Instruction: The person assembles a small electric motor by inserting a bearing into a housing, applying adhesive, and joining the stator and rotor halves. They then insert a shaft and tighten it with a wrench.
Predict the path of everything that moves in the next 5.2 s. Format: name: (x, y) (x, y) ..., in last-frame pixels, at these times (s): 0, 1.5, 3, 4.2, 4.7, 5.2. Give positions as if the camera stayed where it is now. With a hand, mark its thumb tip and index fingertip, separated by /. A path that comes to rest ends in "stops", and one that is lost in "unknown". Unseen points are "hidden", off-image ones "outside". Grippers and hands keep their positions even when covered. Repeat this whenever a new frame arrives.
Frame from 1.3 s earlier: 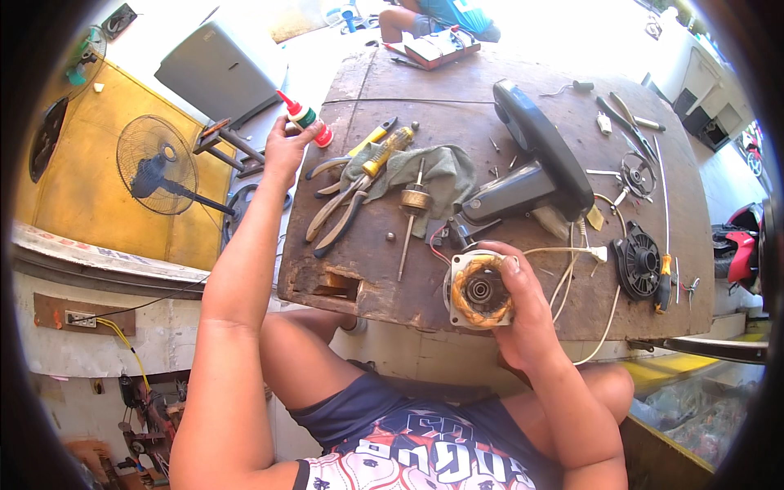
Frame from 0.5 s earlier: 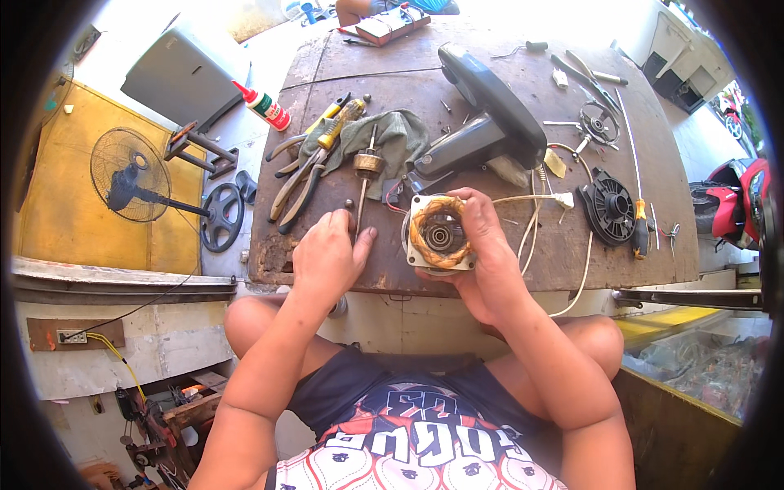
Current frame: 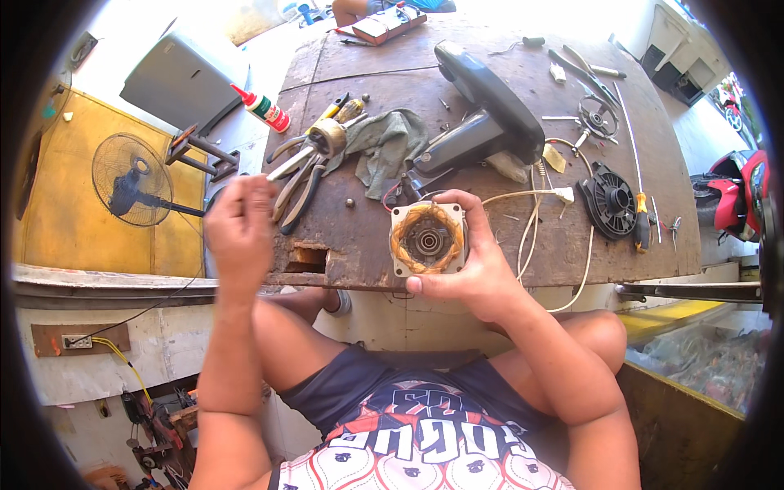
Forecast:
motor stator housing with copper windings: (428, 240) (434, 265) (445, 254) (458, 249) (451, 251) (471, 222)
rotor with steel shaft: (323, 138) (408, 271) (425, 255) hidden hidden (482, 220)
left hand: (260, 176)/(270, 191) (391, 294)/(329, 270) (405, 270)/(355, 261) (404, 284)/(380, 261) (375, 271)/(367, 252) (319, 177)/(313, 164)
right hand: (404, 288)/(432, 199) (402, 318)/(424, 229) (402, 302)/(428, 217) (406, 294)/(436, 216) (405, 291)/(435, 214) (463, 258)/(479, 188)

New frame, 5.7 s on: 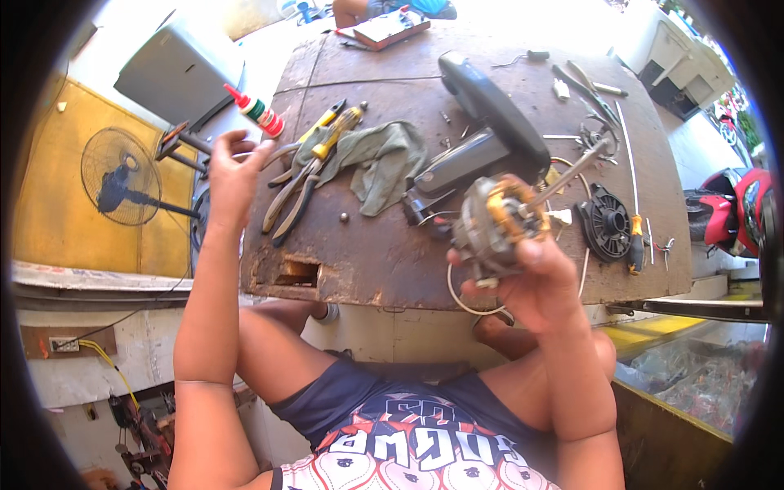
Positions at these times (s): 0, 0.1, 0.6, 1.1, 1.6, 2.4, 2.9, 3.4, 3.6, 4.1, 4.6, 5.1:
oil bottle with red nozzle: (258, 113) (258, 113) (258, 113) (258, 113) (258, 113) (397, 127) (422, 118) (424, 166) (413, 194) (272, 82) (283, 92) (283, 92)
motor stator housing with copper windings: (500, 224) (484, 237) (419, 273) (440, 258) (449, 250) (450, 248) (448, 252) (447, 252) (447, 254) (449, 252) (448, 245) (456, 237)
rotor with steel shaft: (529, 208) (496, 230) (414, 275) (440, 257) (456, 247) (463, 232) (458, 236) (460, 238) (461, 238) (453, 247) (452, 244) (463, 234)
round metal motor end cover: (598, 137) (598, 137) (598, 137) (595, 81) (379, 164) (379, 172) (379, 172) (379, 172) (379, 172) (379, 172) (379, 172) (346, 146)
left hand: (269, 141)/(251, 136) (258, 131)/(235, 131) (567, 126)/(574, 119) (561, 91)/(559, 79) (326, 174)/(334, 151) (362, 138)/(410, 98) (403, 128)/(441, 103) (380, 154)/(438, 133) (373, 179)/(415, 163) (292, 80)/(273, 71) (317, 116)/(297, 120) (320, 136)/(342, 135)
right hand: (520, 248)/(496, 185) (488, 274)/(480, 197) (399, 320)/(419, 231) (417, 300)/(441, 224) (435, 281)/(457, 216) (452, 252)/(446, 222) (446, 256)/(444, 226) (445, 258)/(445, 225) (445, 259)/(446, 226) (432, 279)/(454, 220) (428, 279)/(453, 216) (442, 268)/(460, 206)

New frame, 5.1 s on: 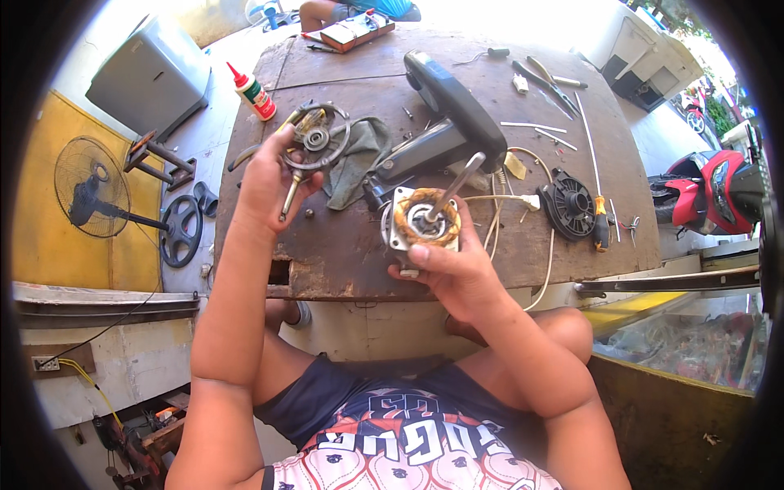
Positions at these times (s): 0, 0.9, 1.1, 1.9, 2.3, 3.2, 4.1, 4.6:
motor stator housing with copper windings: (423, 223) (420, 235) (400, 239) (413, 230) (409, 238) (408, 241) (407, 236) (402, 235)
rotor with steel shaft: (429, 219) (418, 226) (416, 227) (397, 243) (381, 246) (382, 247) (374, 234) (358, 245)
round metal motor end cover: (315, 138) (411, 226) (413, 229) (396, 242) (394, 243) (391, 243) (393, 232) (406, 235)
left hand: (288, 135)/(308, 133) (417, 310)/(397, 146) (428, 302)/(414, 160) (415, 309)/(394, 180) (389, 305)/(390, 178) (403, 292)/(404, 181) (404, 275)/(397, 179) (391, 285)/(385, 194)
right hand: (411, 252)/(425, 195) (380, 274)/(416, 196) (381, 277)/(418, 197) (373, 282)/(417, 201) (373, 282)/(408, 203) (374, 286)/(408, 204) (391, 287)/(406, 197) (380, 249)/(392, 200)

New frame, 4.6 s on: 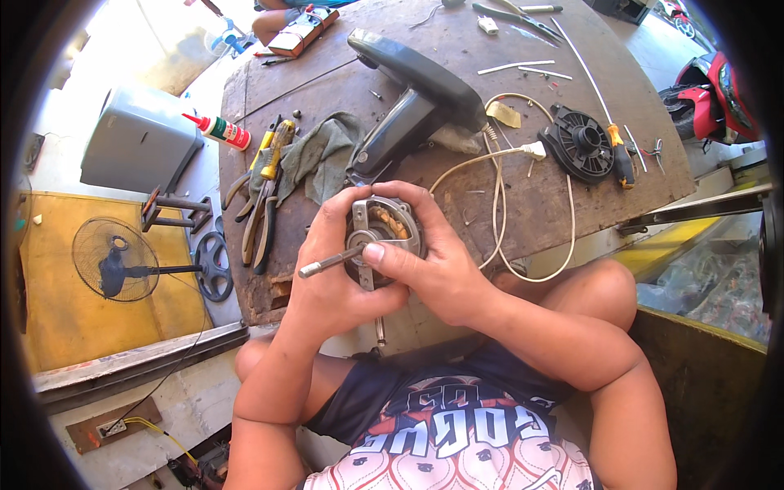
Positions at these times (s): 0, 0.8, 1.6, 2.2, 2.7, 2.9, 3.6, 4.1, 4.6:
motor stator housing with copper windings: (392, 230) (406, 239) (404, 216) (402, 217) (396, 214) (401, 215) (417, 199) (422, 206) (417, 208)
rotor with steel shaft: (349, 254) (428, 173) (380, 222) (382, 219) (366, 224) (373, 225) (369, 214) (387, 228) (401, 232)
round metal motor end cover: (371, 243) (415, 205) (392, 221) (391, 220) (381, 219) (385, 222) (392, 207) (403, 215) (410, 219)
left hand: (399, 282)/(364, 191) (373, 205)/(368, 191) (349, 227)/(301, 232) (354, 223)/(312, 231) (342, 226)/(301, 234) (354, 223)/(311, 231) (328, 229)/(299, 237) (365, 247)/(333, 265) (398, 265)/(353, 276)
right hand: (369, 253)/(375, 195) (437, 170)/(375, 204) (393, 213)/(388, 173) (393, 213)/(385, 171) (386, 212)/(380, 171) (384, 217)/(384, 174) (387, 219)/(408, 154) (401, 229)/(412, 165) (410, 234)/(413, 163)

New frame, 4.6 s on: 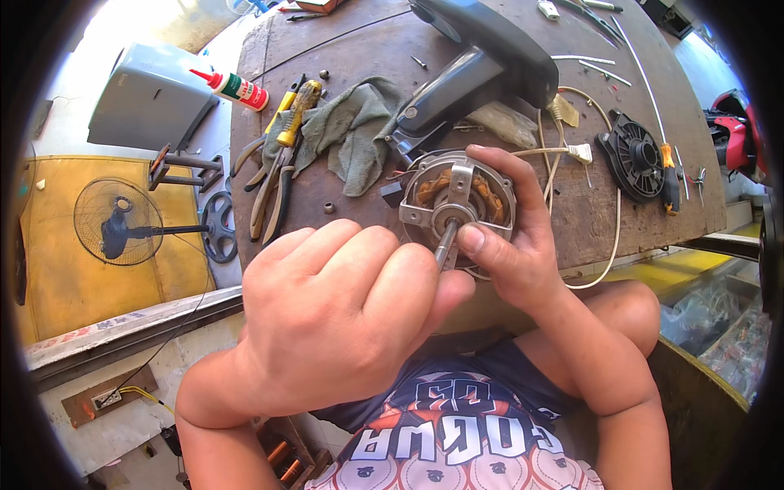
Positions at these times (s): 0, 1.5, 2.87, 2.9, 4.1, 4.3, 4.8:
motor stator housing with copper windings: (466, 205) (465, 204) (474, 200) (471, 203) (450, 216) (445, 217) (435, 224)
rotor with steel shaft: (448, 235) (450, 230) (437, 213) (429, 217) (390, 234) (391, 238) (382, 249)
round metal motor end cover: (456, 217) (455, 216) (446, 207) (442, 211) (418, 223) (414, 225) (405, 233)
left hand: (445, 279)/(389, 289) (449, 291)/(395, 249) (401, 218)/(350, 227) (391, 223)/(340, 235) (312, 256)/(317, 255) (389, 296)/(342, 191) (427, 261)/(390, 188)
right hand: (456, 236)/(466, 149) (456, 243)/(463, 151) (461, 228)/(464, 155) (453, 234)/(466, 159) (409, 259)/(473, 165) (408, 260)/(470, 166) (397, 268)/(465, 172)

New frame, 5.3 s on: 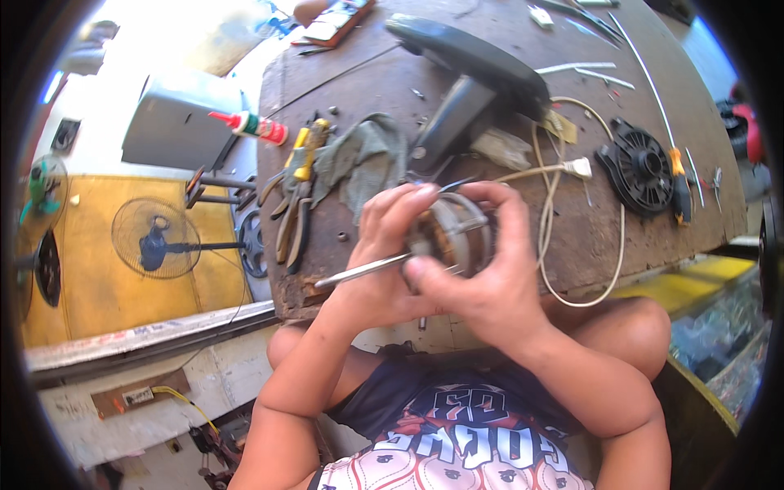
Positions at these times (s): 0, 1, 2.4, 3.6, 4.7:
motor stator housing with copper windings: (458, 235) (487, 183) (435, 234) (456, 213) (440, 232)
rotor with steel shaft: (402, 257) (542, 132) (417, 257) (448, 183) (390, 255)
round metal motor end cover: (431, 243) (518, 156) (427, 247) (451, 195) (411, 243)
pliers with black and tan handles: (294, 224) (285, 236) (261, 180) (291, 255) (342, 223)
left hand: (446, 302)/(418, 195) (276, 284)/(258, 224) (303, 282)/(335, 196) (335, 285)/(297, 243) (328, 260)/(337, 291)
right hand: (418, 263)/(468, 192) (547, 147)/(462, 150) (442, 237)/(434, 185) (485, 172)/(455, 165) (408, 267)/(446, 184)

